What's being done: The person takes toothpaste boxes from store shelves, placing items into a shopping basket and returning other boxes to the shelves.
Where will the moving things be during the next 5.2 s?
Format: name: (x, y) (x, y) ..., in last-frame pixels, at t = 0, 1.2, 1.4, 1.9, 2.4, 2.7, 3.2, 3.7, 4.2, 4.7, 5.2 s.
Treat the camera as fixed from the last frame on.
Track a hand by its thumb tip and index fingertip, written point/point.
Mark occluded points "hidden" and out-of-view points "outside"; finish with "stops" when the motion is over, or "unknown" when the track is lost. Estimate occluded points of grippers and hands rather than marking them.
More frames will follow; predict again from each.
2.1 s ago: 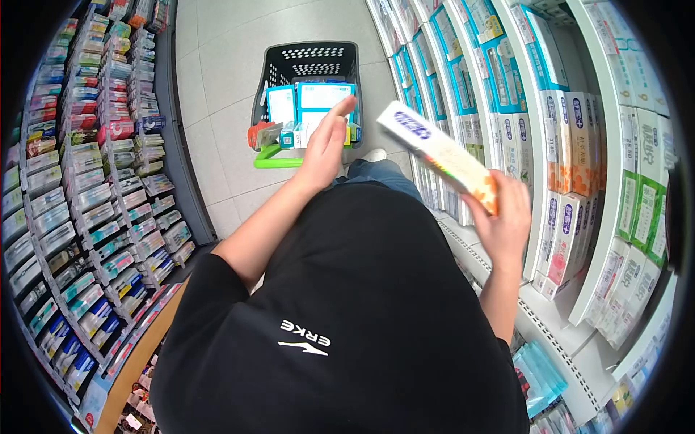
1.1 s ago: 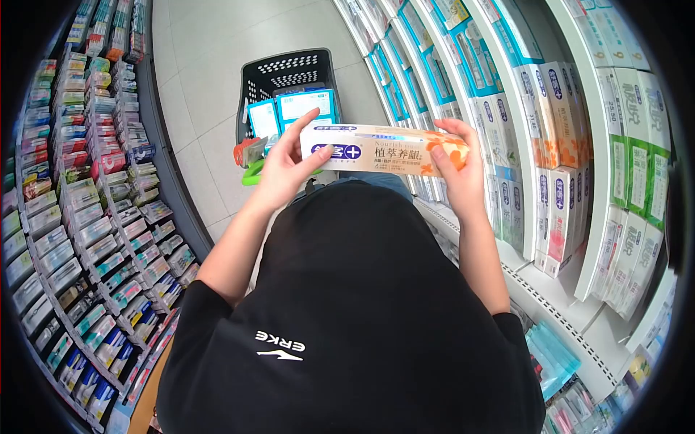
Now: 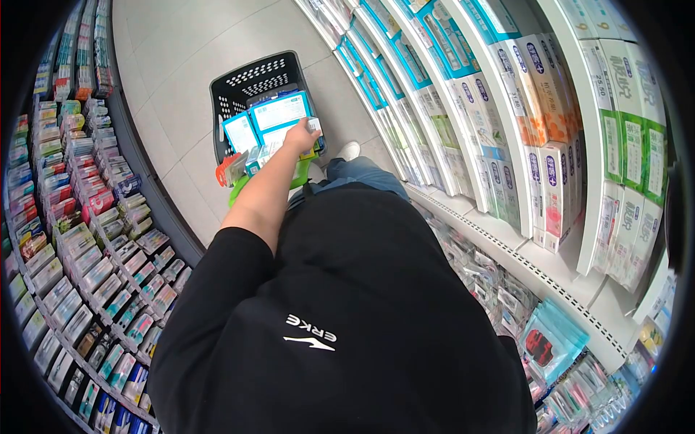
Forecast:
white and pink toothpaste box: (555, 190) (566, 188) (565, 193) (449, 176) (375, 164) (361, 187) (363, 180) (276, 115) (305, 126) (251, 14) (251, 14)
left hand: (320, 132)/(304, 117) (309, 172)/(294, 177) (309, 173)/(295, 177) (384, 180)/(372, 110) (354, 152)/(348, 138) (282, 162)/(295, 160) (329, 204)/(315, 151) (258, 133)/(247, 122) (295, 130)/(280, 129) (283, 155)/(271, 161) (283, 196)/(260, 190)
right hand: (416, 243)/(420, 239) (548, 183)/(573, 179) (556, 188)/(582, 183) (448, 200)/(468, 157) (405, 210)/(430, 133) (460, 228)/(466, 162) (449, 187)/(439, 175) (426, 202)/(428, 201) (421, 237)/(424, 237) (422, 234)/(424, 234) (329, 167)/(332, 162)

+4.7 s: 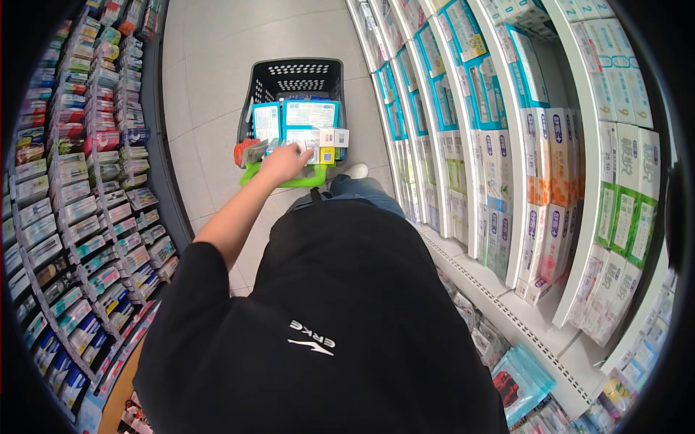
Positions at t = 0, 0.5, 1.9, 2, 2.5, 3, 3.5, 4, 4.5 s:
black shopping basket with green handle: (295, 115) (295, 112) (302, 46) (302, 43) (300, 30) (294, 8) outside outside outside
teal and white toothpaste box: hidden hidden outside outside outside outside outside (515, 4) (519, 9)
left hand: (312, 152)/(296, 154) (299, 190)/(278, 178) (303, 87)/(284, 84) (304, 82)/(285, 79) (306, 58)/(284, 58) (304, 22)/(284, 25) outside outside outside
right hand: (413, 264)/(414, 265) (353, 176)/(355, 172) (405, 137)/(406, 139) (404, 131)/(404, 133) (411, 94)/(412, 96) outside outside outside (512, 1)/(534, 3)

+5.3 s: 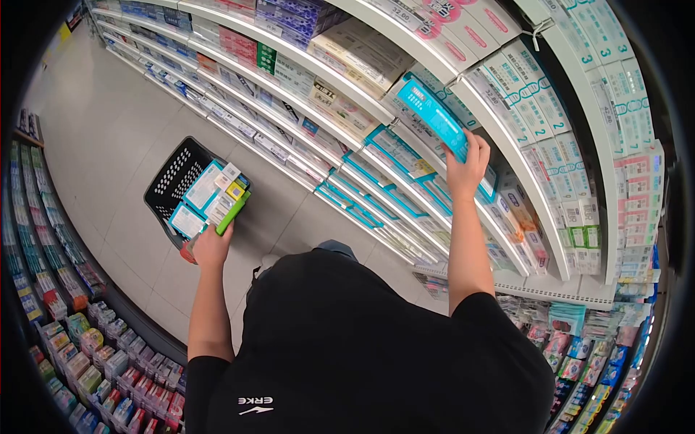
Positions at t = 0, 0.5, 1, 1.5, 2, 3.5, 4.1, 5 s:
black shopping basket with green handle: (195, 193) (192, 197) (192, 197) (192, 197) (193, 197) (185, 186) (173, 168) (151, 142)
teal and white toothpaste box: (432, 117) (288, 231) (261, 237) (239, 214) (212, 173) (147, 127) stops
left hand: (232, 224)/(216, 235) (213, 232)/(226, 207) (203, 235)/(222, 233) (164, 227)/(187, 211) (219, 221)/(217, 243) (202, 205)/(199, 230) (182, 191)/(179, 212) (149, 150)/(144, 170)
right hand: (445, 147)/(465, 131) (316, 240)/(306, 210) (269, 241)/(252, 217) (252, 191)/(227, 184) (210, 167)/(208, 156) (216, 207)/(209, 199) (198, 187)/(195, 183) (177, 130)/(168, 111)

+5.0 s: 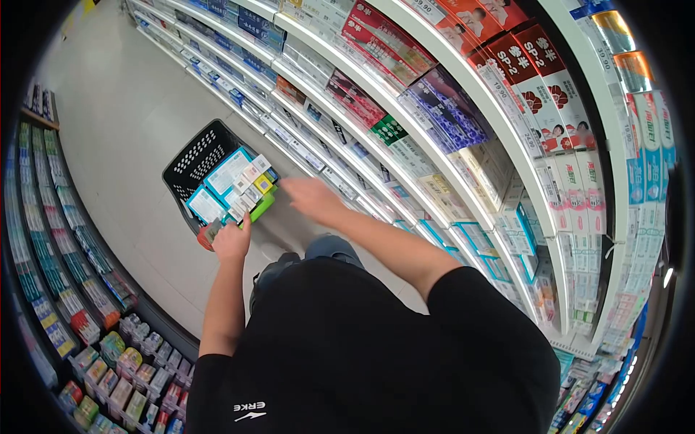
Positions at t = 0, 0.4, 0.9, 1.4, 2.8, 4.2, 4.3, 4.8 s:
black shopping basket with green handle: (219, 177) (202, 169) (179, 169) (171, 160) (174, 132) (160, 129) stops
purple toothpaste box: (456, 106) (456, 106) (457, 103) (422, 138) (237, 112) (194, 111) (193, 112) (192, 126)
left hand: (247, 214)/(235, 232) (234, 196)/(223, 215) (218, 181)/(210, 201) (209, 172)/(203, 192) (201, 166)/(196, 187) (108, 122)/(161, 98) (100, 126)/(159, 98) (125, 137)/(154, 120)
right hand: (295, 205)/(285, 184) (444, 128)/(466, 105) (459, 120)/(480, 115) (424, 160)/(438, 141) (246, 111)/(243, 97) (205, 26)/(189, 65) (207, 23)/(190, 64) (212, 39)/(187, 83)

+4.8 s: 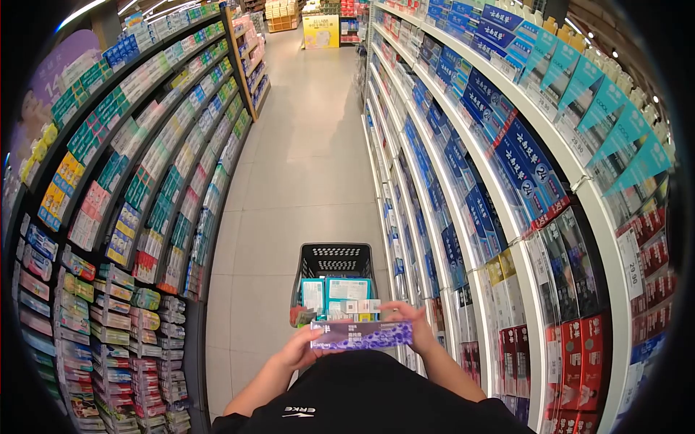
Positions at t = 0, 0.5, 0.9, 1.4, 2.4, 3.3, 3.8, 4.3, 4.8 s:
black shopping basket with green handle: (336, 284) (336, 284) (336, 284) (336, 284) (367, 300) (361, 295) stops
purple toothpaste box: (362, 334) (305, 310) (320, 303) (338, 306) stops
red toothpaste box: (522, 361) (522, 361) (522, 361) (522, 361) (522, 361) (514, 362) (462, 370) (393, 354) (391, 335)
left hand: (319, 328)/(343, 320) (307, 306)/(301, 307) (331, 301)/(320, 303) (347, 314)/(340, 312) (351, 339)/(335, 338) (352, 340)/(337, 337) (368, 339)/(367, 324) (360, 316)/(379, 324) (340, 308)/(366, 314)
right hand: (421, 301)/(382, 311) (417, 345)/(408, 355) (417, 385)/(418, 389) (414, 408)/(417, 410) (497, 376)/(509, 368) (515, 381)/(529, 385) (474, 395)/(486, 379) (413, 367)/(422, 347) (407, 343)/(421, 329)

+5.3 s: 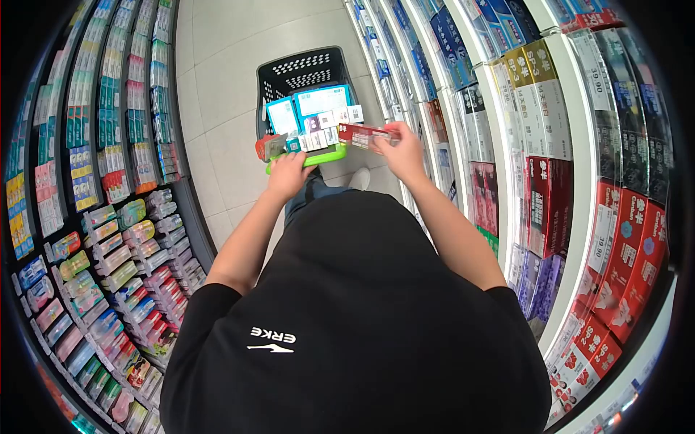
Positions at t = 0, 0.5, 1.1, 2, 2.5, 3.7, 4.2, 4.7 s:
black shopping basket with green handle: (306, 104) (299, 108) (292, 105) (288, 100) (288, 102) (302, 102) (302, 102) (306, 98)
red toothpaste box: (367, 137) (341, 135) (348, 130) (361, 133) (360, 140) (290, 126) (294, 122) (299, 118)
left hand: (313, 168)/(303, 160) (312, 167)/(303, 159) (310, 171)/(302, 164) (309, 165)/(305, 167) (308, 165)/(304, 169) (292, 117)/(286, 121) (297, 136)/(294, 136) (304, 160)/(298, 157)
right hand: (378, 139)/(388, 130) (347, 132)/(357, 123) (353, 135)/(364, 127) (367, 142)/(378, 135) (367, 152)/(378, 142) (323, 184)/(327, 150) (325, 187)/(330, 151) (329, 155)/(332, 149)

